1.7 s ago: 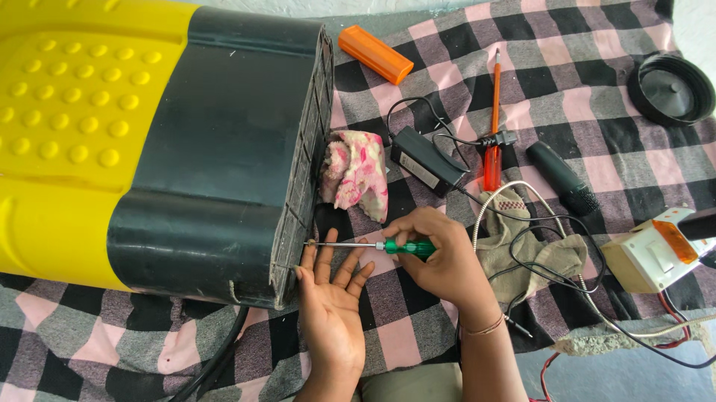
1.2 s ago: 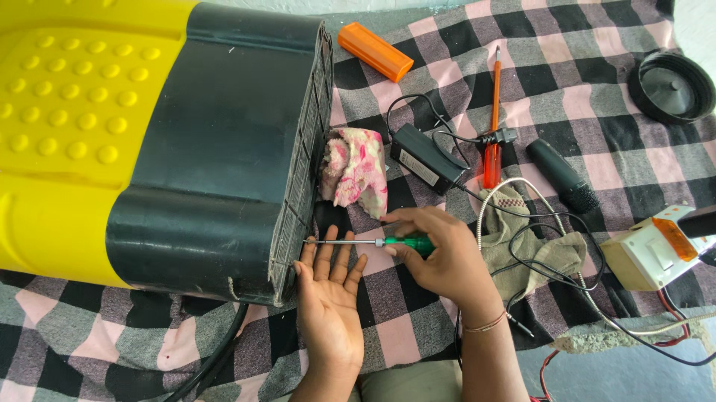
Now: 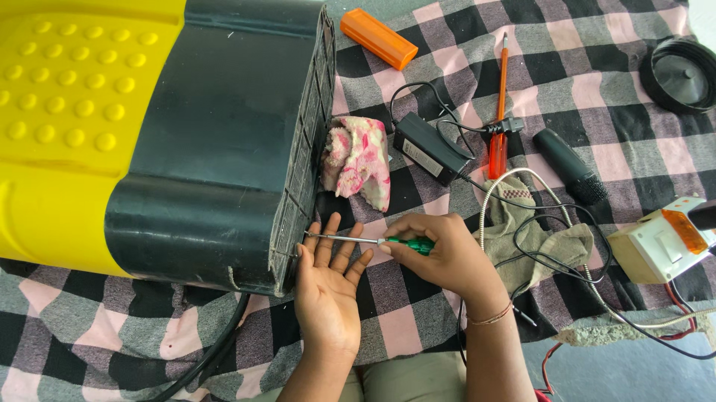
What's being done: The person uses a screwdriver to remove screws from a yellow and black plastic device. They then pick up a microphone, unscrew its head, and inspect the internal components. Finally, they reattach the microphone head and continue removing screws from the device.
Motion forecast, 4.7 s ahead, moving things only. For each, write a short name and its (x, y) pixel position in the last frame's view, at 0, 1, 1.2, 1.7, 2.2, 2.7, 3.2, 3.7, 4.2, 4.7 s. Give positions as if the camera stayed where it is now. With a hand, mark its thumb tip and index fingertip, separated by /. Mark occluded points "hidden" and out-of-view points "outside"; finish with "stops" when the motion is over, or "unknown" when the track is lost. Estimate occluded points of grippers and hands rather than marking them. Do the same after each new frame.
green-handled screwdriver: (390, 241) (383, 225) (381, 233) (381, 235) (381, 237) (382, 237) (390, 226) (390, 225) (400, 237) (425, 219)
left hand: (298, 246)/(320, 220) (315, 243)/(319, 215) (312, 246)/(315, 218) (297, 245)/(317, 217) (290, 245)/(315, 218) (294, 237)/(326, 216) (300, 237)/(318, 210) (303, 234)/(320, 232) (369, 243)/(392, 247) (365, 241)/(400, 257)
right hand: (385, 249)/(389, 233) (377, 237)/(379, 217) (378, 242)/(377, 223) (377, 245)/(378, 228) (377, 247)/(377, 228) (380, 247)/(380, 228) (384, 236)/(385, 220) (385, 235)/(385, 218) (380, 255)/(371, 242) (408, 221)/(403, 219)

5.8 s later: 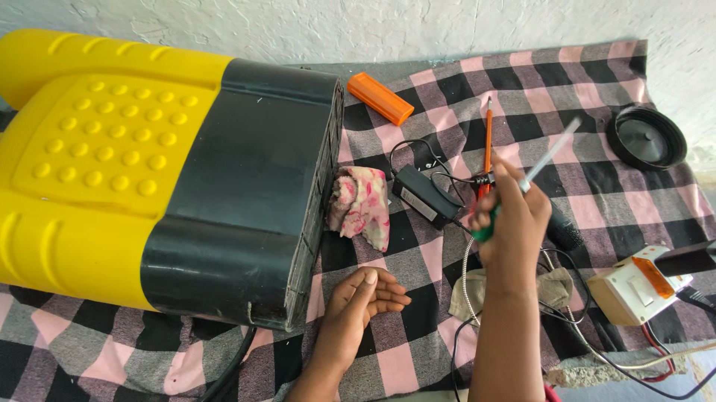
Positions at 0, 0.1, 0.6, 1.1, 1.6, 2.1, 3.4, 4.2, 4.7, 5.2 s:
green-handled screwdriver: (515, 195) (524, 211) (405, 256) (406, 299) (394, 316) (389, 319) (461, 226) (397, 304) (395, 313) (394, 317)
left hand: (370, 272)/(393, 283) (370, 273)/(393, 283) (351, 271)/(373, 262) (315, 289)/(350, 272) (300, 324)/(334, 289) (281, 337)/(336, 275) (293, 326)/(340, 271) (360, 317)/(377, 307) (341, 317)/(345, 301) (339, 325)/(343, 308)
right hand: (499, 168)/(490, 160) (511, 186)/(499, 176) (392, 252)/(384, 262) (401, 314)/(388, 290) (390, 333)/(375, 314) (388, 338)/(371, 318) (451, 225)/(460, 209) (401, 322)/(385, 300) (397, 327)/(383, 313) (398, 334)/(384, 318)

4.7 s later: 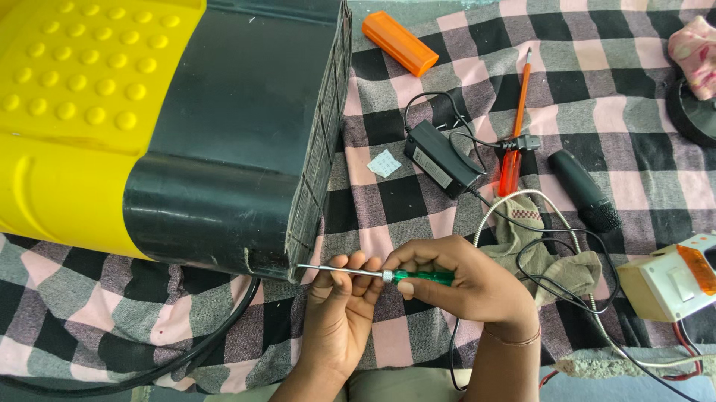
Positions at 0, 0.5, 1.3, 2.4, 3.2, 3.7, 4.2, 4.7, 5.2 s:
green-handled screwdriver: (397, 276) (396, 281) (399, 277) (379, 285) (386, 292) (390, 293) (392, 289) (389, 296) (391, 289)
left hand: (340, 278)/(345, 262) (337, 286)/(342, 269) (328, 284)/(335, 272) (322, 271)/(322, 248) (296, 274)/(295, 266) (297, 276)/(299, 265) (295, 273)/(297, 267) (296, 275)/(297, 267) (305, 274)/(300, 266)
right hand: (398, 291)/(385, 276) (399, 298)/(385, 280) (401, 292)/(408, 283) (395, 282)/(391, 273) (400, 316)/(402, 291) (405, 307)/(413, 298) (406, 329)/(417, 264) (398, 306)/(407, 294) (405, 284)/(391, 277)

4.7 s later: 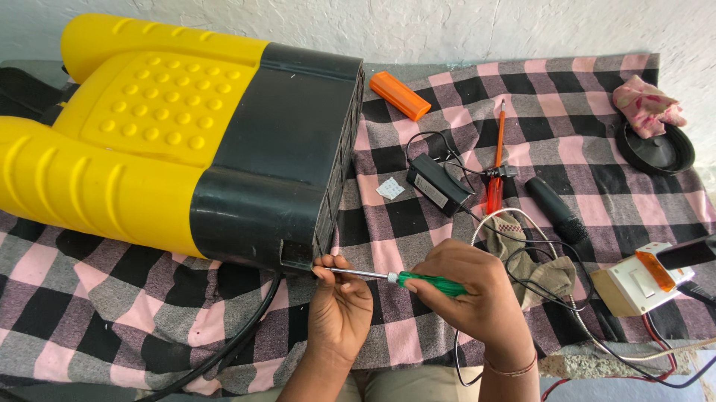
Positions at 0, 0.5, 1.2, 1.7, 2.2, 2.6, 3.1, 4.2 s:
right hand: (409, 285)/(416, 275) (413, 274)/(401, 271) (402, 302)/(409, 253) (405, 274)/(416, 266) (406, 278)/(424, 281) (405, 276)/(410, 253) (404, 267)/(409, 256) (406, 287)/(418, 233)

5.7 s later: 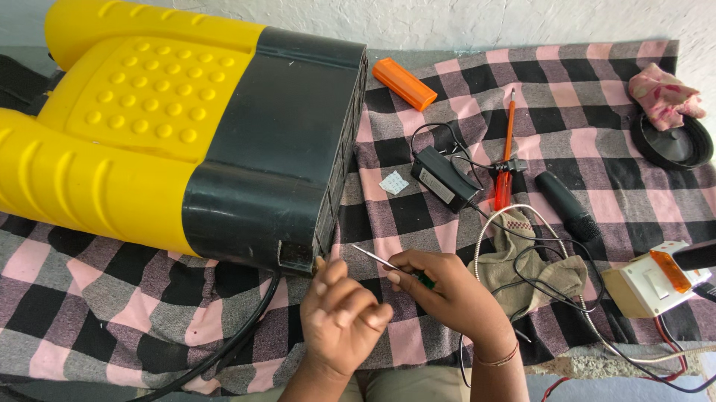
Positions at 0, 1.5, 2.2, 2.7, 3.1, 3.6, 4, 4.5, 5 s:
green-handled screwdriver: (414, 275) (430, 246) (434, 263) (505, 210) (534, 212) (505, 213) (398, 236) (389, 240) (390, 239)
left hand: (320, 263)/(321, 290) (394, 273)/(399, 252) (352, 252)/(360, 235) (352, 249)/(365, 234) (351, 247)/(365, 235) (351, 248)/(368, 236) (352, 253)/(374, 241) (351, 250)/(373, 239) (350, 253)/(368, 237)
right hand: (390, 279)/(389, 267) (421, 256)/(422, 216) (408, 270)/(416, 243) (479, 186)/(479, 186) (542, 176)/(537, 176) (516, 184)/(495, 185) (380, 238)/(375, 229) (359, 239)/(357, 228) (356, 237)/(354, 225)

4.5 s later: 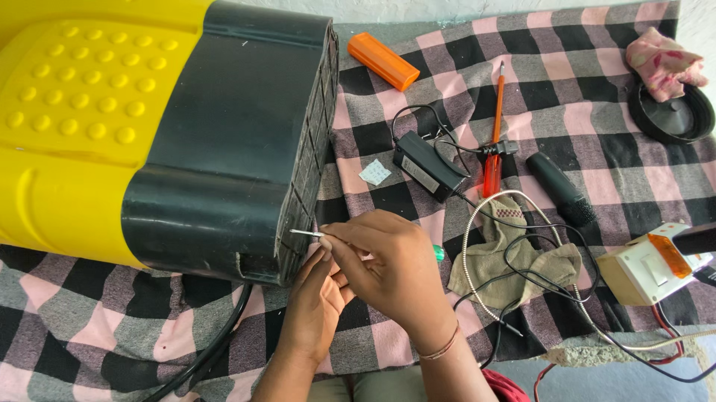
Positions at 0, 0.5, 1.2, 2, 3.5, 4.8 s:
green-handled screwdriver: (364, 242) (365, 241) (354, 223) (355, 240) (350, 176) (447, 111)
right hand: (329, 243)/(327, 230) (326, 241)/(323, 228) (350, 219)/(345, 221) (321, 238)/(318, 226) (339, 174)/(326, 156) (390, 145)/(370, 131)

